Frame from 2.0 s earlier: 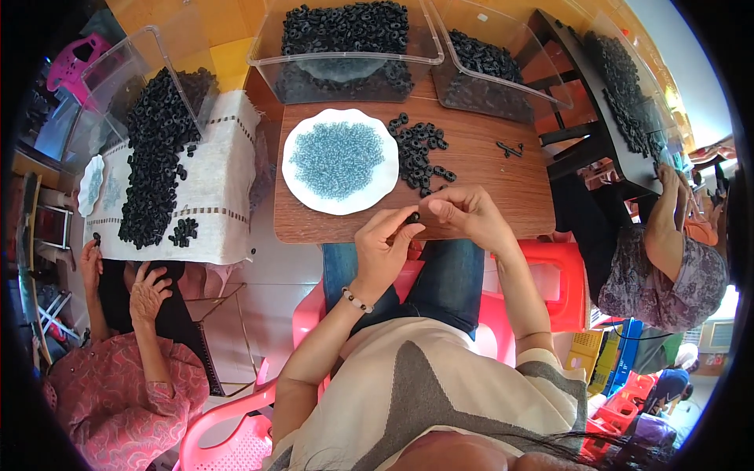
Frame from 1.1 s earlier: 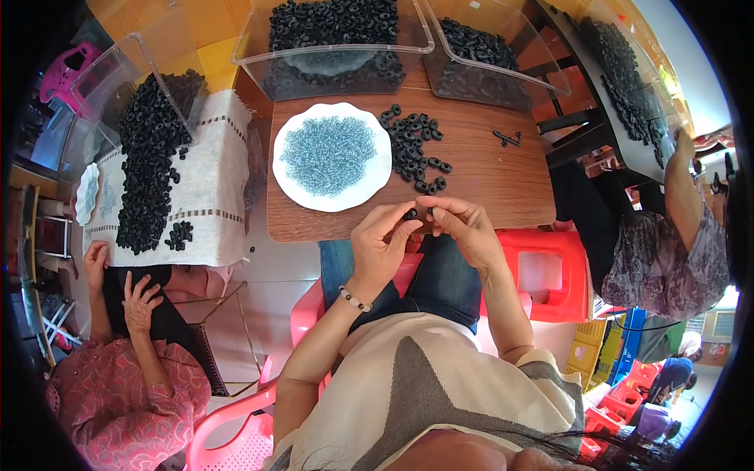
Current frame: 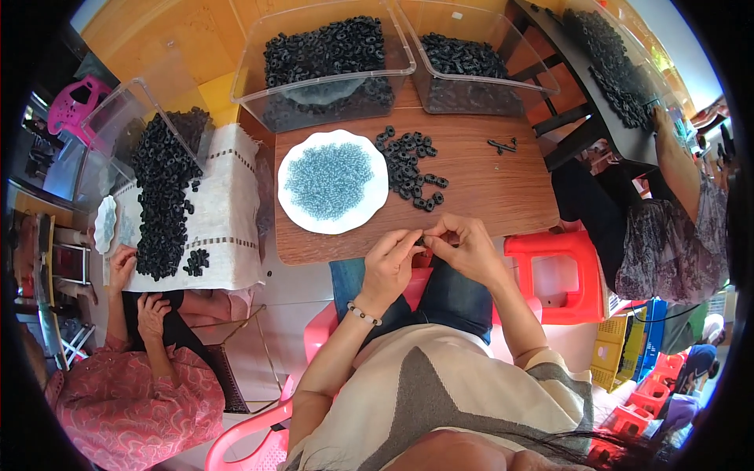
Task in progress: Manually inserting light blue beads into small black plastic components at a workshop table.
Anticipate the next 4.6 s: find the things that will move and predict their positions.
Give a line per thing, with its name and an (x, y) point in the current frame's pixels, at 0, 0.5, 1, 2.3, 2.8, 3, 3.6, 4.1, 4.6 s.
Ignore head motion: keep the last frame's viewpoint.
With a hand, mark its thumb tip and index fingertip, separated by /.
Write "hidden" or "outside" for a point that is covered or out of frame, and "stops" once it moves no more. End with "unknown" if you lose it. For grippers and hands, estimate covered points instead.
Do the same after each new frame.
small black plastic ring: (442, 183) (442, 183) (442, 183) (442, 183) (442, 183) (442, 180) (407, 225) (389, 222) (388, 226)
left hand: (410, 245)/(419, 230) (412, 246)/(415, 227) (426, 251)/(431, 235) (419, 237)/(418, 226) (418, 238)/(418, 229) (417, 237)/(417, 228) (415, 234)/(406, 212) (397, 226)/(398, 209) (399, 227)/(400, 209)
right hand: (427, 239)/(431, 240) (426, 234)/(424, 230) (444, 239)/(412, 246) (485, 45)/(488, 34) (449, 184)/(450, 172) (447, 186)/(448, 173) (419, 229)/(411, 214) (409, 211)/(403, 204) (366, 173)/(363, 166)

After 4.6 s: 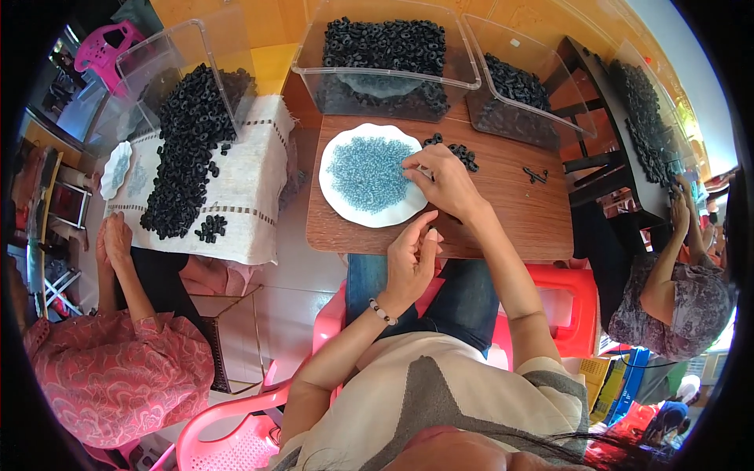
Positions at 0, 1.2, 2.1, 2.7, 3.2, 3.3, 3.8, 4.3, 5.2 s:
light blue bead: hidden hidden (414, 165) (412, 169) (412, 173) (407, 172) (395, 169) (386, 164) (390, 172)
left hand: (434, 233)/(437, 215) (438, 231)/(437, 217) (445, 236)/(443, 224) (438, 232)/(440, 220) (400, 194)/(401, 190) (399, 185)/(398, 181) (391, 176)/(389, 173) stops
right hand: (410, 174)/(408, 166) (407, 178)/(407, 169) (419, 171)/(418, 165) (417, 173)/(418, 173) (415, 174)/(414, 177) (412, 172)/(410, 175) (400, 169)/(398, 171) (389, 161)/(400, 174) (393, 166)/(397, 180)

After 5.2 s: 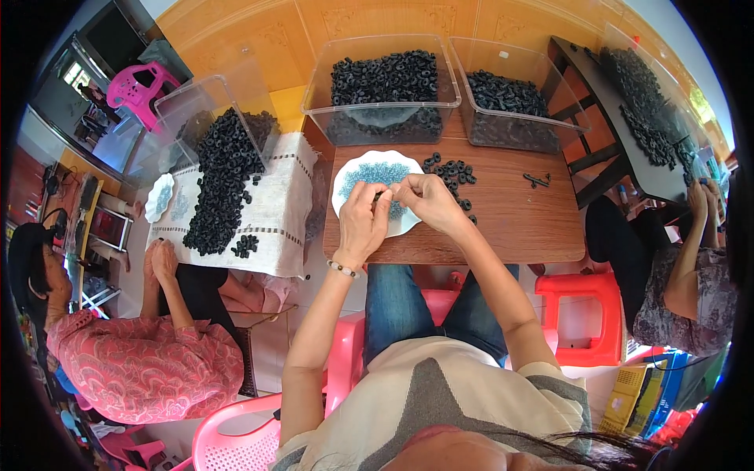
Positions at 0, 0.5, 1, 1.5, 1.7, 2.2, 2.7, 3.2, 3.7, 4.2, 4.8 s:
small black plastic ring: hidden (378, 197) hidden hidden hidden (410, 238) (423, 254) (423, 258) (432, 265) (436, 271) (436, 270)
light blue bead: (390, 191) (396, 188) (391, 190) (393, 193) (391, 191) (426, 239) (426, 253) (425, 257) hidden hidden hidden
left hand: (390, 194)/(386, 189) (391, 194)/(389, 191) (386, 189)/(388, 188) (368, 180)/(380, 191) (378, 189)/(389, 200) (397, 226)/(422, 217) (410, 241)/(425, 223) (412, 247)/(425, 226) (423, 252)/(434, 238) (432, 273)/(443, 269) (434, 273)/(443, 267)
right hand: (392, 185)/(399, 198) (397, 182)/(400, 201) (393, 190)/(396, 197) (396, 192)/(399, 186) (396, 193)/(397, 188) (434, 236)/(434, 231) (433, 255)/(434, 250) (434, 260)/(434, 252) (437, 274)/(435, 257) (446, 272)/(440, 254) (469, 205)/(464, 185)

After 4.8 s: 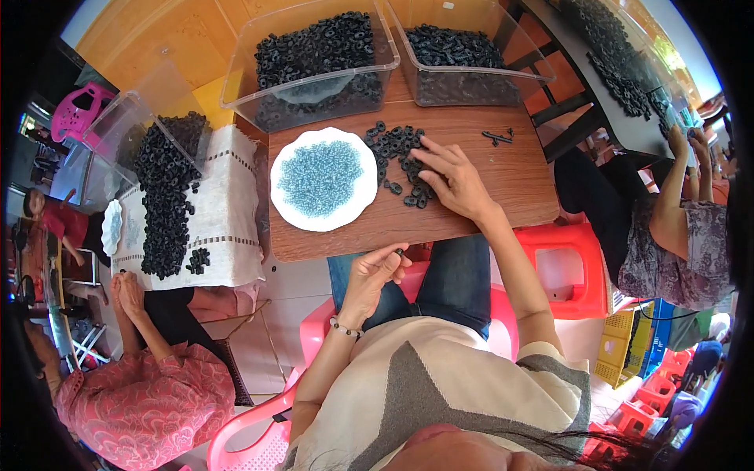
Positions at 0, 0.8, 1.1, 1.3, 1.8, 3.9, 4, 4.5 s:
small black plastic ring: (398, 252) (404, 253) (405, 253) (406, 255) (396, 246) (405, 257) (406, 258) (421, 270)
small black plastic ring: hidden (428, 154) (428, 154) (428, 155) (417, 212) (415, 255) (415, 256) (426, 269)
left hand: (396, 256)/(406, 246) (402, 258)/(409, 246) (403, 259)/(411, 247) (404, 260)/(411, 248) (401, 253)/(400, 234) (412, 263)/(409, 244) (413, 264)/(410, 245) (426, 279)/(424, 258)
right hand: (425, 174)/(417, 154) (441, 163)/(438, 156) (440, 158)/(441, 151) (436, 159)/(438, 150) (425, 213)/(414, 205) (431, 245)/(414, 237) (431, 246)/(411, 241) (442, 261)/(406, 261)

